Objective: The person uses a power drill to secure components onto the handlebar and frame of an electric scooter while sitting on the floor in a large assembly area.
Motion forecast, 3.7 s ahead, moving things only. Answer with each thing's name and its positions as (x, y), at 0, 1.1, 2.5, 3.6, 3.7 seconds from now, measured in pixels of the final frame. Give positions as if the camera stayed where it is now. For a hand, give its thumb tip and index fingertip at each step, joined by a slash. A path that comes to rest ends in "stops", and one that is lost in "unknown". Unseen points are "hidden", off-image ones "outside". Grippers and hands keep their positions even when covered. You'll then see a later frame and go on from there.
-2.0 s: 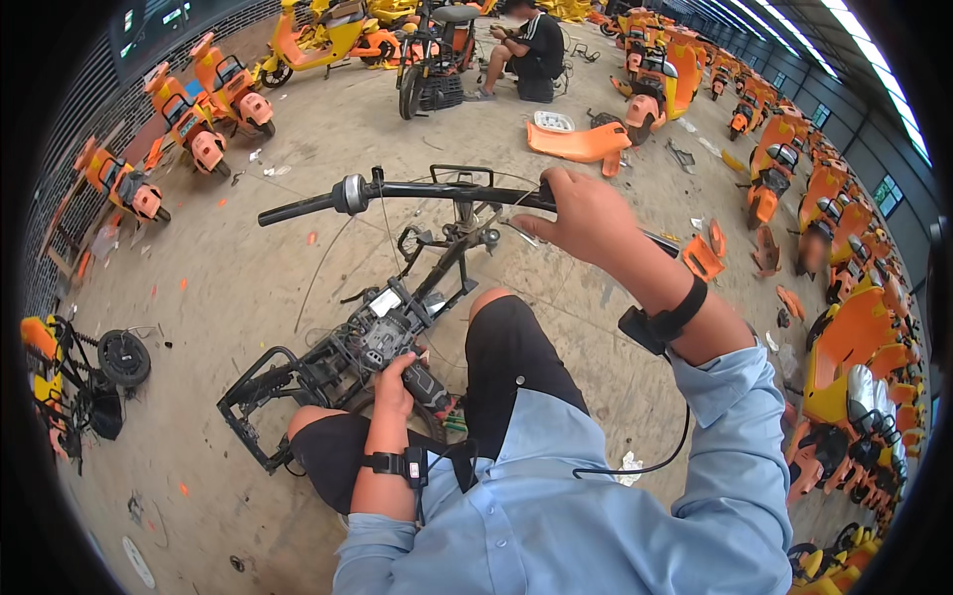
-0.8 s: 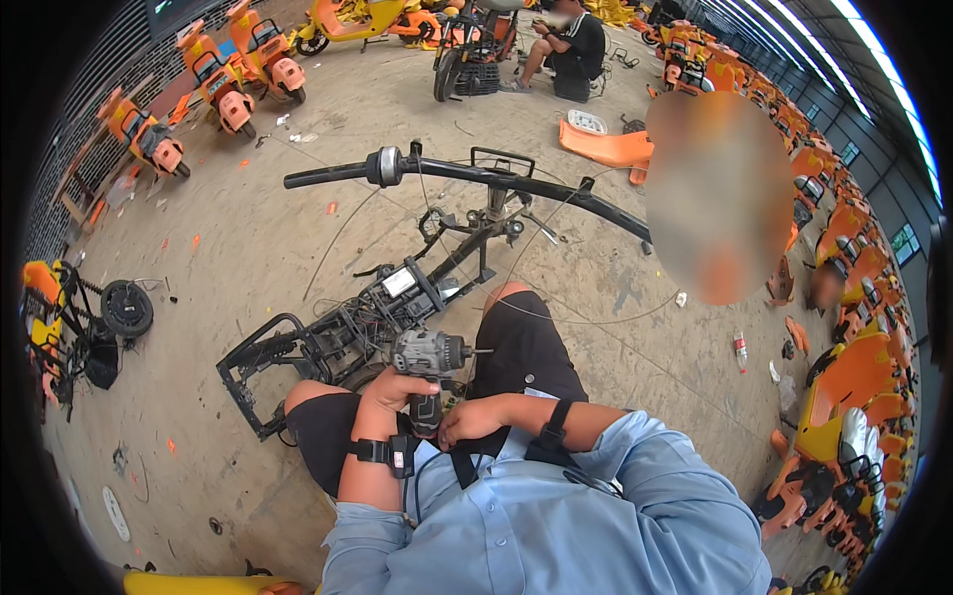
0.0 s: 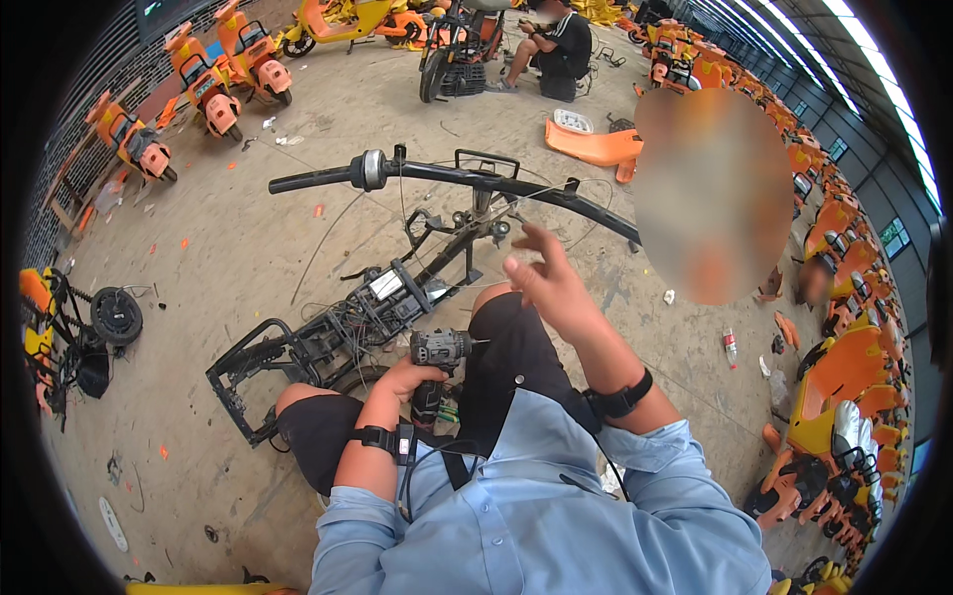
grey and black cordless drill: (435, 361) (394, 354) (411, 356) (411, 347) (415, 325)
long thin steel cable: (521, 205) (521, 205) (531, 220) (509, 251) (504, 255)
left hand: (445, 377)/(448, 362) (404, 367)/(406, 324) (417, 375)/(433, 342) (413, 364)/(432, 331) (419, 342)/(434, 301)
right hand: (509, 259)/(526, 232) (455, 385)/(453, 382) (515, 230)/(502, 235) (516, 245)/(499, 254) (511, 246)/(494, 255)

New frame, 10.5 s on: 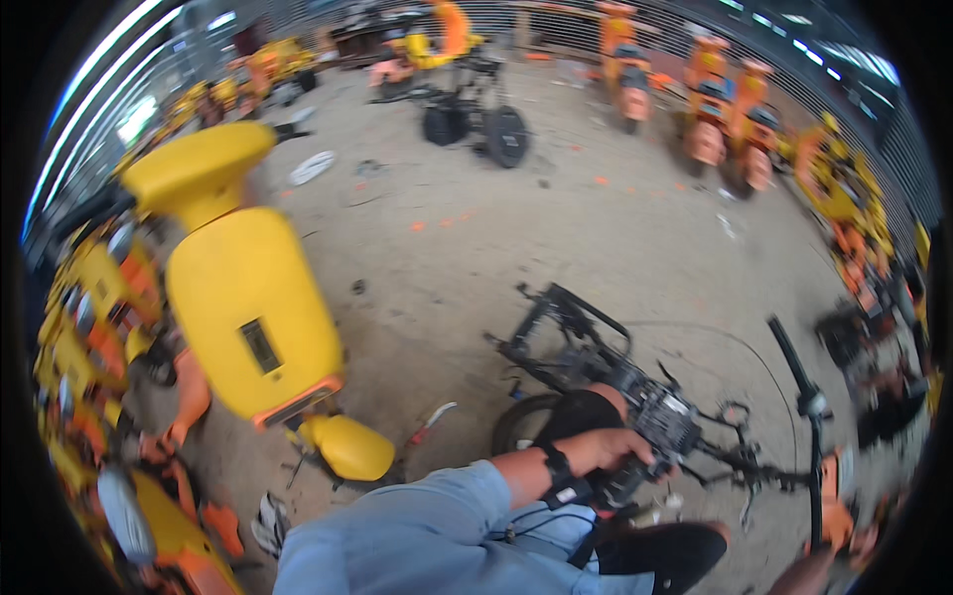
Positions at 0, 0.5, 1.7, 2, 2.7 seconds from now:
grey and black cordless drill: (649, 443) (637, 442) (572, 433) (566, 448) (556, 431)
long thin steel cable: hidden (729, 594) (678, 594) (644, 557) (655, 555)
left hand: (648, 464)/(673, 467) (628, 443)/(650, 447) (559, 430)/(587, 436) (552, 447)/(570, 457) (546, 426)/(567, 430)

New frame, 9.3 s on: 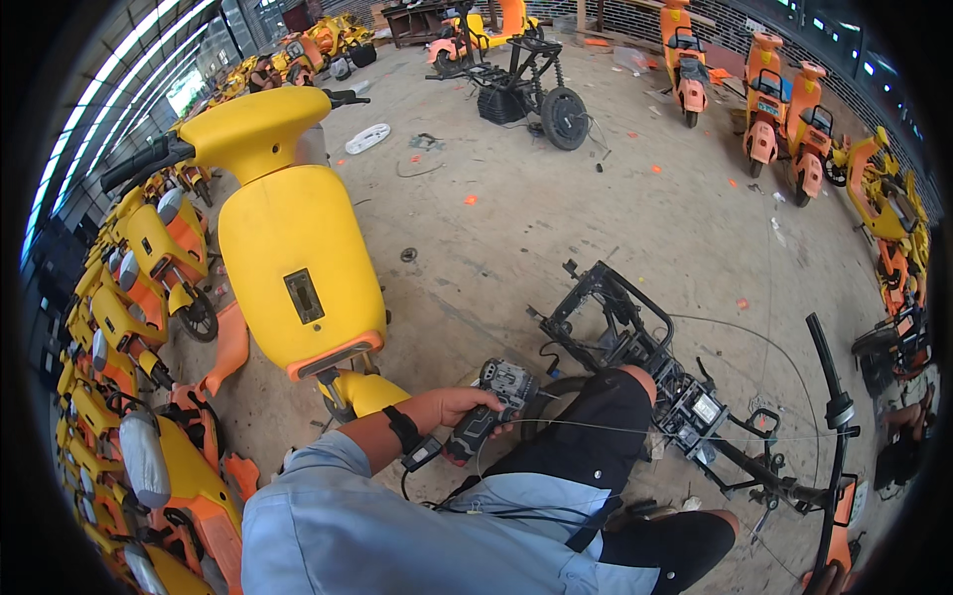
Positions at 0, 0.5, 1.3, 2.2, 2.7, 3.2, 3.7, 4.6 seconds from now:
grey and black cordless drill: (490, 405) (489, 401) (535, 233) (562, 74) (562, 95) (557, 107) (570, 117) (614, 191)
long thin steel cable: (640, 430) (611, 422) (664, 573) (810, 344) (802, 343) (800, 347) (803, 351) (712, 566)
left hand: (500, 408)/(514, 416) (496, 400)/(511, 410) (522, 207)/(555, 200) (534, 54)/(546, 50) (545, 76)/(555, 75) (541, 86)/(553, 85) (554, 91)/(567, 92) (624, 161)/(639, 178)

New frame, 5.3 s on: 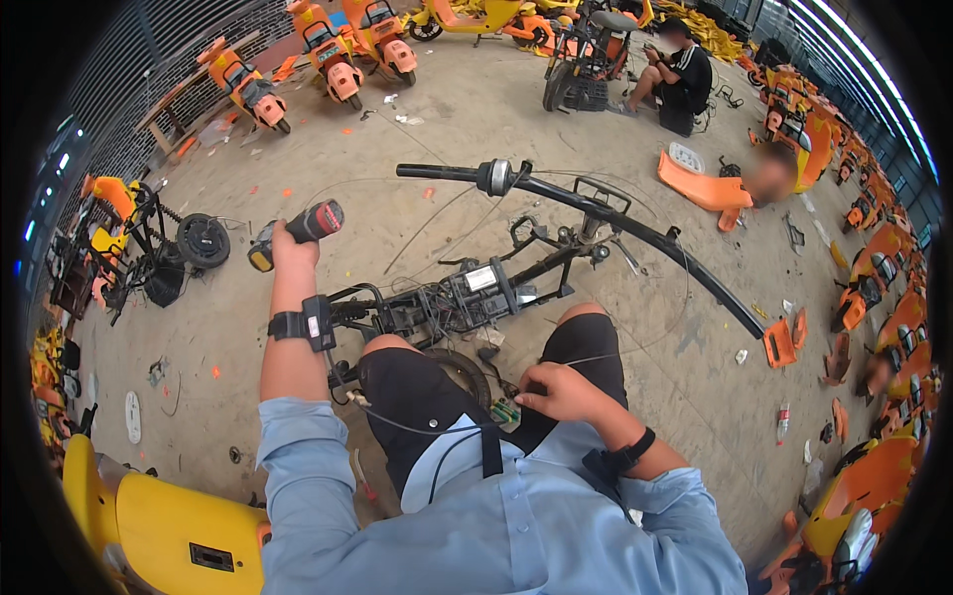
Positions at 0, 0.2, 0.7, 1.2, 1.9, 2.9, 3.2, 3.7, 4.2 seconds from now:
grey and black cordless drill: (296, 232) (309, 205) (324, 204) (304, 164) (277, 337) (316, 429) (318, 432) (277, 427) (273, 427)
long thin steel cable: (596, 357) (636, 356) (647, 355) (572, 170) (373, 230) (379, 419) (389, 441) (388, 430) (521, 435)
left hand: (280, 220)/(289, 217) (294, 191)/(303, 189) (313, 188)/(318, 197) (296, 143)/(308, 141) (264, 312)/(296, 303) (325, 422)/(322, 398) (324, 425)/(327, 406) (276, 417)/(280, 411) (259, 417)/(266, 415)
right hand: (521, 401)/(528, 393) (539, 395)/(547, 387) (559, 389)/(566, 382) (545, 395)/(550, 390) (336, 414)/(341, 413) (302, 329)/(298, 343) (330, 315)/(322, 311) (544, 379)/(531, 373) (803, 420)/(824, 382)

